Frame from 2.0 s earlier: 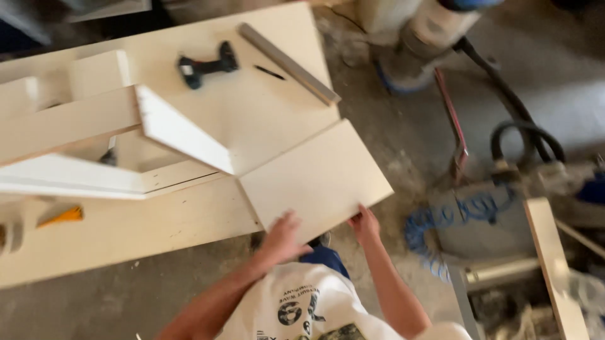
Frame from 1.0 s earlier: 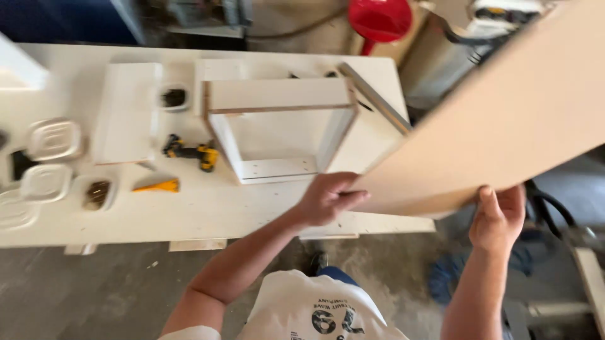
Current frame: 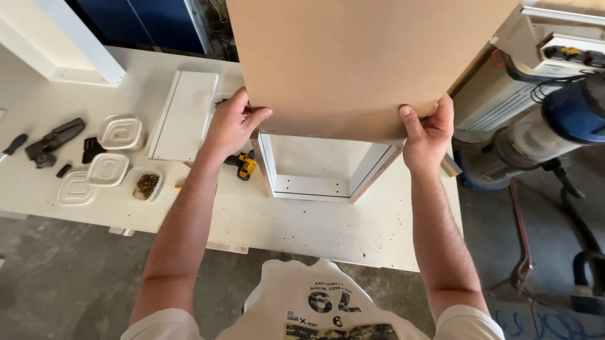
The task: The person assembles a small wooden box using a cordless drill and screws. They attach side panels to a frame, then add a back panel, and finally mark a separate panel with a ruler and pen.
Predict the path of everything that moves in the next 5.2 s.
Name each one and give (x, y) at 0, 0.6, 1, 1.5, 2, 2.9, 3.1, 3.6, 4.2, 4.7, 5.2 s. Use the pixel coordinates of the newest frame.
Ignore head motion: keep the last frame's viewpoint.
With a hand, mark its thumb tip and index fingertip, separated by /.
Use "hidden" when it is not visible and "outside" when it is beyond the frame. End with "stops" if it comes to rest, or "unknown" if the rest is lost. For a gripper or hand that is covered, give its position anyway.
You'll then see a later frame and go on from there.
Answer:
thin brown and white back panel: (359, 52) (340, 50) (330, 44) (357, 50) (366, 58) (350, 68) (350, 70) (346, 74) (341, 96) (330, 116) (330, 124)
left hand: (267, 110)/(260, 104) (271, 111)/(256, 108) (267, 111)/(257, 108) (272, 117)/(256, 119) (277, 122)/(270, 122) (270, 129)/(270, 122) (269, 129)/(268, 122) (268, 128)/(272, 118) (269, 127)/(271, 115) stops
right hand: (408, 108)/(432, 89) (407, 105)/(429, 85) (409, 103)/(426, 83) (408, 113)/(420, 102) (407, 127)/(412, 117) (403, 131)/(402, 125) (397, 134)/(397, 129) (393, 136)/(396, 133) (389, 138)/(393, 130) (390, 140)/(394, 127) (390, 144)/(392, 130)

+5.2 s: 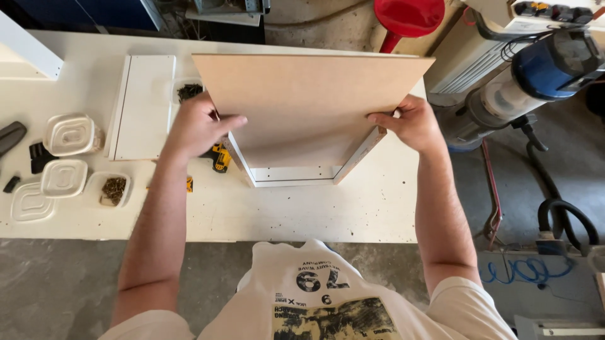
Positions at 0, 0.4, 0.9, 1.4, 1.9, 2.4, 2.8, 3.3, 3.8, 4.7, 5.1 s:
thin brown and white back panel: (307, 109) (305, 120) (301, 141) (300, 145) (311, 144) (314, 143) (320, 133) (325, 134) (303, 137) (283, 150) (290, 144)
white wooden box frame: (298, 175) (298, 175) (298, 175) (298, 175) (298, 175) (298, 175) (298, 175) (298, 175) (310, 96) (289, 127) (315, 135)
left hand: (245, 121)/(241, 103) (241, 116)/(234, 112) (243, 125)/(230, 115) (249, 129)/(248, 119) (297, 134)/(301, 118) (302, 130)/(304, 117) (302, 117)/(303, 108) (299, 124)/(301, 114) (228, 124)/(199, 105) (231, 137)/(203, 101) (197, 200)/(186, 209)
right hand: (372, 124)/(374, 109) (371, 120)/(378, 105) (368, 126)/(377, 112) (359, 127)/(370, 117) (294, 206)/(293, 184) (347, 197)/(347, 198) (347, 132)/(344, 137) (325, 96)/(321, 103) (375, 118)/(382, 93) (357, 140)/(357, 118) (274, 212)/(269, 213)

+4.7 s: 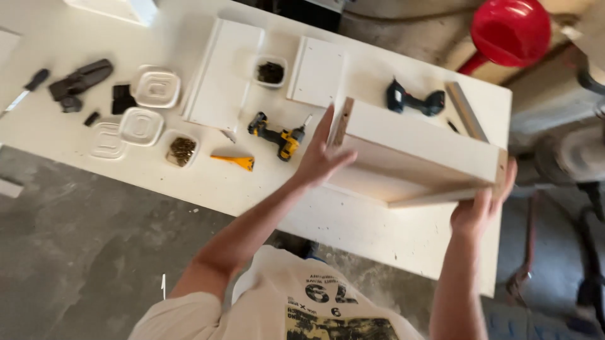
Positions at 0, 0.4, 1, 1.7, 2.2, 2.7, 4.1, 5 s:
yellow cordless drill: (279, 136) (279, 136) (279, 136) (269, 140) (236, 161) (265, 186) (264, 164) (259, 165)
long driver bit with dark end: (307, 121) (307, 121) (307, 121) (295, 111) hidden hidden (210, 144) (210, 144)
long silver driver bit: (229, 136) (229, 136) (229, 136) (229, 136) (229, 136) (229, 136) (251, 150) (251, 155)
left hand: (354, 150)/(330, 104) (274, 189)/(262, 195) (201, 150)/(196, 153) (185, 132)/(178, 136) (232, 155)/(234, 148) (221, 155)/(220, 157) (237, 140)/(242, 140) (236, 151)/(242, 145)
right hand: (484, 189)/(494, 168) (336, 217)/(330, 216) (265, 147)/(263, 150) (267, 139)/(270, 141) (229, 169)/(230, 175) (254, 188)/(257, 196) (254, 169)/(255, 180) (247, 171)/(250, 183)

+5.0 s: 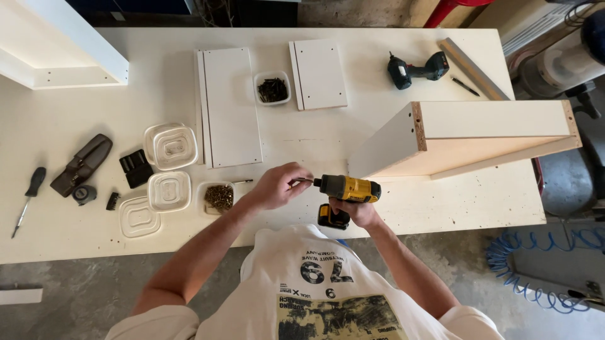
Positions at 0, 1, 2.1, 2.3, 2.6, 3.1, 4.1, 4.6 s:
yellow cordless drill: (345, 194) (340, 214) (326, 224) (329, 222) (329, 222) (342, 233) (453, 278) (481, 281)
long silver driver bit: (304, 180) (305, 187) (303, 192) (303, 189) (304, 189) (314, 196) (407, 232) (429, 218)
left hand: (309, 186)/(313, 177) (225, 200)/(224, 191) (218, 200)/(218, 199) (215, 202)/(215, 200) (214, 202)/(213, 201) (222, 188)/(218, 188) (380, 202)/(378, 201) (460, 194)/(458, 193)
right hand: (328, 202)/(335, 212) (324, 216)/(326, 225) (311, 224)/(311, 231) (312, 223)/(312, 229) (313, 223)/(313, 232) (323, 231)/(325, 237) (431, 275)/(432, 282) (454, 267)/(462, 259)

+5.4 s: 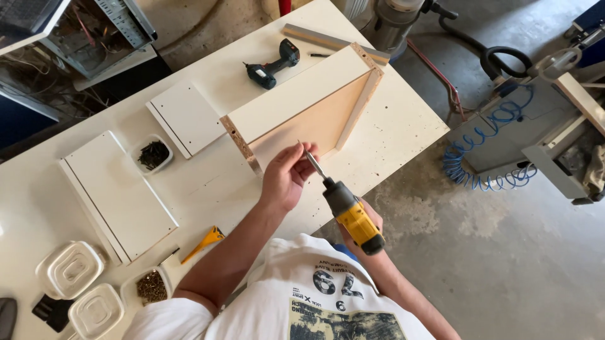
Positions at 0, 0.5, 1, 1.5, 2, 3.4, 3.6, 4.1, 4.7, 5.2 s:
yellow cordless drill: (354, 217) (339, 202) (340, 202) (341, 199) (340, 197) (339, 199) (339, 196) stops
long silver driver bit: (316, 165) (303, 152) (303, 152) (302, 150) (300, 147) (297, 146) stops
small brass screw: (302, 145) (291, 134) (289, 134) (287, 131) (285, 127) stops
left hand: (301, 148)/(305, 147) (290, 139)/(296, 131) (289, 138)/(296, 132) (279, 156)/(272, 163) (279, 122)/(291, 79) (281, 128)/(285, 128) (281, 128)/(286, 126) (281, 127)/(286, 127) (276, 118)/(284, 97) (276, 122)/(283, 98)
right hand: (343, 219)/(347, 214) (326, 199)/(332, 199) (325, 197)/(332, 195) (326, 195)/(332, 193) (325, 190)/(331, 189) (327, 196)/(333, 193) (328, 197)/(334, 194) (326, 195)/(332, 193) stops

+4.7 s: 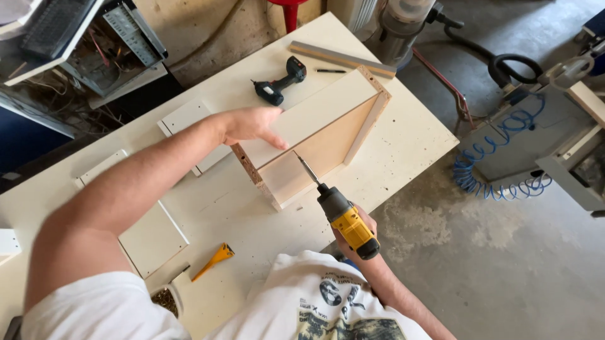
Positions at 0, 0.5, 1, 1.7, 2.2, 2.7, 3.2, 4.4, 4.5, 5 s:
yellow cordless drill: (348, 223) (346, 222) (342, 221) (344, 217) (334, 226) (391, 247) (398, 256) (422, 250) (421, 237) (400, 200)
long silver driver bit: (309, 171) (306, 170) (304, 167) (306, 165) (302, 171) (366, 205) (363, 214) (361, 208) (364, 190) (358, 152)
small brass screw: (300, 209) (300, 209) (300, 209) (300, 209) (300, 209) (300, 209) (305, 206) (361, 202) (365, 183) (348, 137)
left hand: (289, 146)/(296, 124) (289, 151)/(295, 126) (286, 148)/(290, 122) (282, 150)/(285, 130) (286, 149)/(288, 126) (311, 233)/(309, 232) (308, 211)/(308, 211) (353, 199)/(360, 201) (358, 181)/(363, 184) (339, 120)/(332, 84)
right hand: (337, 220)/(342, 218) (334, 219)/(340, 217) (332, 216)/(338, 213) (334, 212)/(339, 210) (331, 219)/(334, 199) (376, 249)/(383, 244) (382, 257)/(386, 250) (394, 243)/(400, 239) (385, 234)/(391, 229) (373, 205)/(380, 197)

